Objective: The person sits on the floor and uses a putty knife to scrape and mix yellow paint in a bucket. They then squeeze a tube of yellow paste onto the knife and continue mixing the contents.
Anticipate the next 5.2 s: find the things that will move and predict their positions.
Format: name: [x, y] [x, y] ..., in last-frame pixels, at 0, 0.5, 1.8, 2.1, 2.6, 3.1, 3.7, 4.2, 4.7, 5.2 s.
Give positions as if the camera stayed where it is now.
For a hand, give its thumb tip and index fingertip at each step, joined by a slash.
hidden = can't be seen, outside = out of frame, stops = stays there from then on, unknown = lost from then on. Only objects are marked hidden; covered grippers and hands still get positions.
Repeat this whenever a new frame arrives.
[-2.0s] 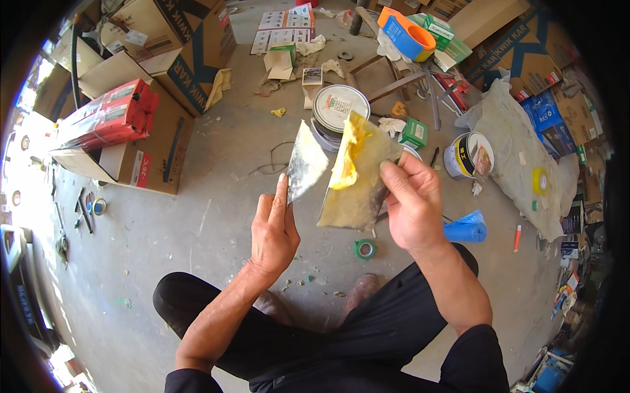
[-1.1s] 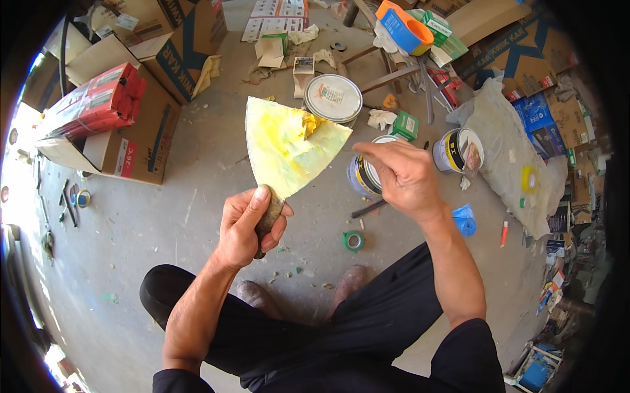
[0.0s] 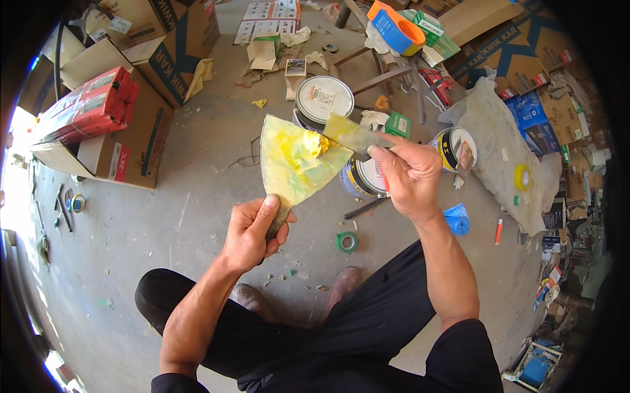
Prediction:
triangular putty knife with dark handle: [296, 171] [268, 162] [299, 170] [293, 170] [328, 197] [288, 163] [275, 152] [292, 164] [332, 206] [301, 173]
rectangular metal scraper plate: [356, 137] [338, 160] [357, 129] [340, 142] [325, 131] [370, 140] [348, 151] [350, 139] [361, 138] [358, 154]
left hand: [272, 193]/[290, 221] [270, 201]/[275, 187] [271, 187]/[291, 213] [266, 190]/[287, 220] [290, 210]/[303, 245] [261, 184]/[284, 215] [249, 176]/[274, 206] [265, 185]/[285, 216] [296, 215]/[302, 251] [268, 189]/[285, 228]
right hand: [371, 151]/[363, 138] [359, 151]/[348, 143] [377, 139]/[370, 129] [365, 160]/[352, 143] [341, 140]/[328, 141] [388, 126]/[372, 117] [370, 151]/[364, 142] [372, 150]/[365, 139] [366, 117]/[345, 108] [359, 137]/[351, 131]

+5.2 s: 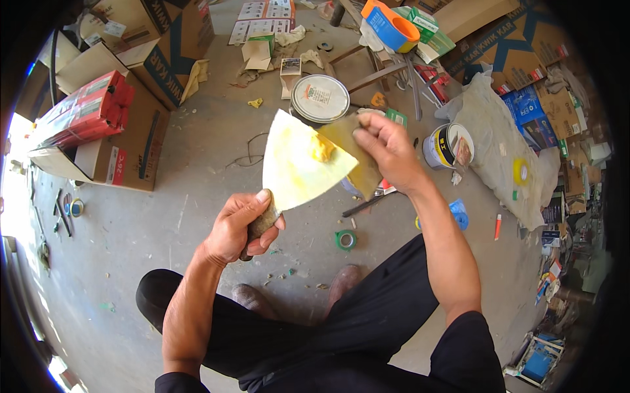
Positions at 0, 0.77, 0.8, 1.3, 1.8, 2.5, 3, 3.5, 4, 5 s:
triangular putty knife with dark handle: [297, 172] [291, 162] [293, 163] [267, 146] [297, 162] [278, 148] [306, 173] [272, 152] [275, 160] [278, 163]
rectangular metal scraper plate: [354, 152] [358, 155] [357, 147] [362, 143] [332, 153] [334, 158] [345, 140] [360, 131] [301, 156] [309, 144]
left hand: [265, 189]/[282, 228] [259, 186]/[280, 222] [261, 186]/[282, 222] [262, 179]/[277, 192] [280, 200]/[284, 168] [258, 186]/[257, 153] [277, 193]/[297, 221] [259, 180]/[284, 199] [275, 192]/[296, 203] [276, 192]/[294, 205]
right hand: [355, 134]/[347, 129] [350, 141]/[345, 139] [357, 132]/[353, 128] [371, 138]/[369, 136] [346, 145]/[338, 135] [359, 153]/[350, 132] [360, 149]/[352, 137] [367, 145]/[361, 127] [315, 179]/[300, 150] [330, 169]/[309, 150]

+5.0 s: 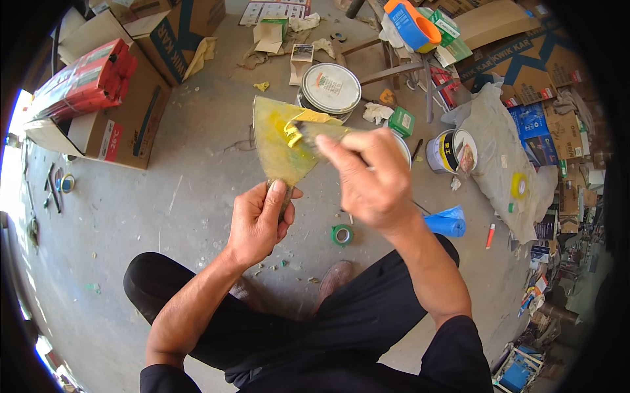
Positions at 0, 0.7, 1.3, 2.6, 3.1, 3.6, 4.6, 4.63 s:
triangular putty knife with dark handle: [286, 150] [280, 137] [303, 154] [299, 157] [282, 146] [287, 149] [301, 151] [301, 152]
rectangular metal scraper plate: [325, 135] [366, 130] [342, 154] [353, 131] [339, 122] [330, 120] [339, 119] [339, 119]
left hand: [281, 181]/[298, 197] [267, 171]/[289, 186] [280, 189]/[289, 152] [273, 179]/[293, 208] [278, 178]/[299, 187] [285, 181]/[304, 193] [282, 178]/[301, 198] [282, 178]/[302, 200]
right hand: [343, 163]/[326, 140] [379, 138]/[371, 129] [363, 140]/[348, 129] [370, 145]/[358, 129] [345, 154]/[329, 127] [327, 165]/[319, 134] [368, 138]/[354, 123] [370, 136]/[358, 121]

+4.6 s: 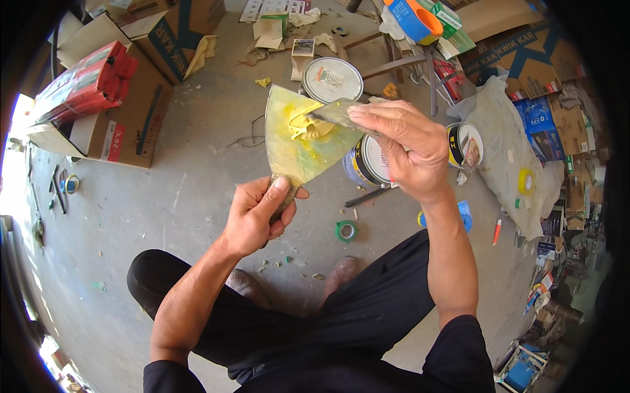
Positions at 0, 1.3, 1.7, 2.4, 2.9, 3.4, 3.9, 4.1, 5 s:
triangular putty knife with dark handle: [300, 147] [289, 140] [265, 127] [285, 144] [279, 144] [284, 143] [280, 142] [281, 143] [294, 146]
rectangular metal scraper plate: [337, 113] [334, 153] [382, 110] [358, 129] [325, 117] [328, 113] [319, 119] [321, 118] [336, 142]
left hand: [281, 174]/[302, 196] [266, 178]/[269, 137] [260, 163]/[272, 172] [260, 169]/[288, 196] [275, 175]/[299, 185] [281, 175]/[302, 187] [280, 174]/[300, 186] [276, 172]/[298, 188] [290, 188]/[290, 176]
right hand: [370, 130]/[355, 114] [355, 143]/[339, 131] [394, 120]/[388, 108] [373, 135]/[362, 120] [335, 154]/[319, 120] [326, 156]/[316, 122] [324, 160]/[310, 131] [348, 145]/[330, 126] [357, 128]/[346, 127]

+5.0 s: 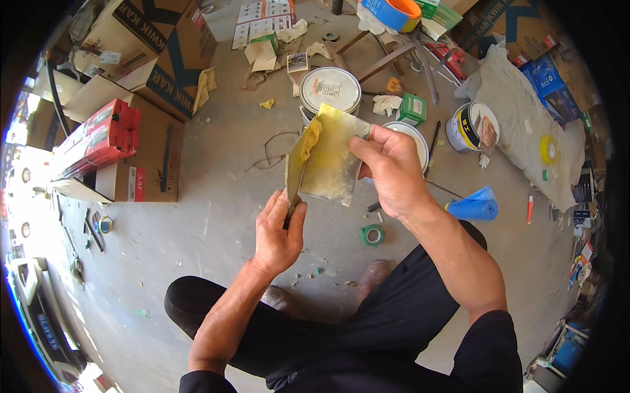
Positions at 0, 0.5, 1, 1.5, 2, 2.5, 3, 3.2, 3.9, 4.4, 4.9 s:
triangular putty knife with dark handle: [298, 165] [285, 156] [309, 169] [301, 164] [279, 151] [300, 159] [346, 203] [350, 206] [304, 168] [309, 161] [265, 145]
rectangular metal scraper plate: [334, 155] [334, 161] [342, 132] [352, 133] [378, 126] [360, 136] [372, 130] [357, 150] [341, 150] [341, 160] [377, 113]
left hand: [301, 205]/[300, 194] [276, 194]/[268, 159] [283, 189]/[309, 213] [276, 191]/[303, 219] [262, 179]/[291, 205] [277, 184]/[303, 213] [310, 215]/[322, 252] [312, 218]/[324, 257] [293, 203]/[291, 173] [290, 201]/[287, 164] [266, 179]/[274, 175]
right hand: [351, 137]/[341, 137] [356, 142]/[338, 132] [358, 140]/[347, 126] [363, 138]/[354, 134] [396, 112]/[378, 98] [375, 142]/[361, 127] [369, 109]/[349, 101] [354, 137]/[333, 134] [359, 135]/[350, 127] [358, 146]/[344, 131] [398, 105]/[385, 91]

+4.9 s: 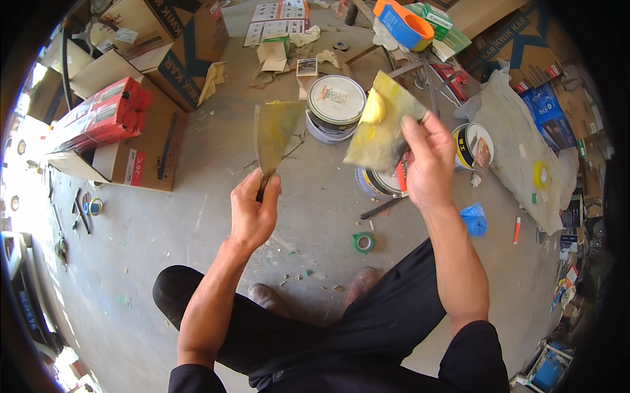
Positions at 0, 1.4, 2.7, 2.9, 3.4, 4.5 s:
triangular putty knife with dark handle: [274, 142] [311, 166] [283, 155] [304, 167] [310, 161] [284, 149]
rectangular metal scraper plate: [385, 124] [350, 139] [363, 156] [346, 163] [347, 164] [367, 149]
left hand: [271, 175]/[279, 172] [282, 181]/[301, 216] [288, 190]/[289, 192] [298, 201]/[300, 178] [285, 197]/[285, 162] [263, 175]/[292, 200]
right hand: [405, 118]/[395, 104] [374, 152]/[356, 134] [377, 144]/[368, 133] [365, 148]/[354, 139] [371, 155]/[357, 137] [379, 147]/[383, 159]

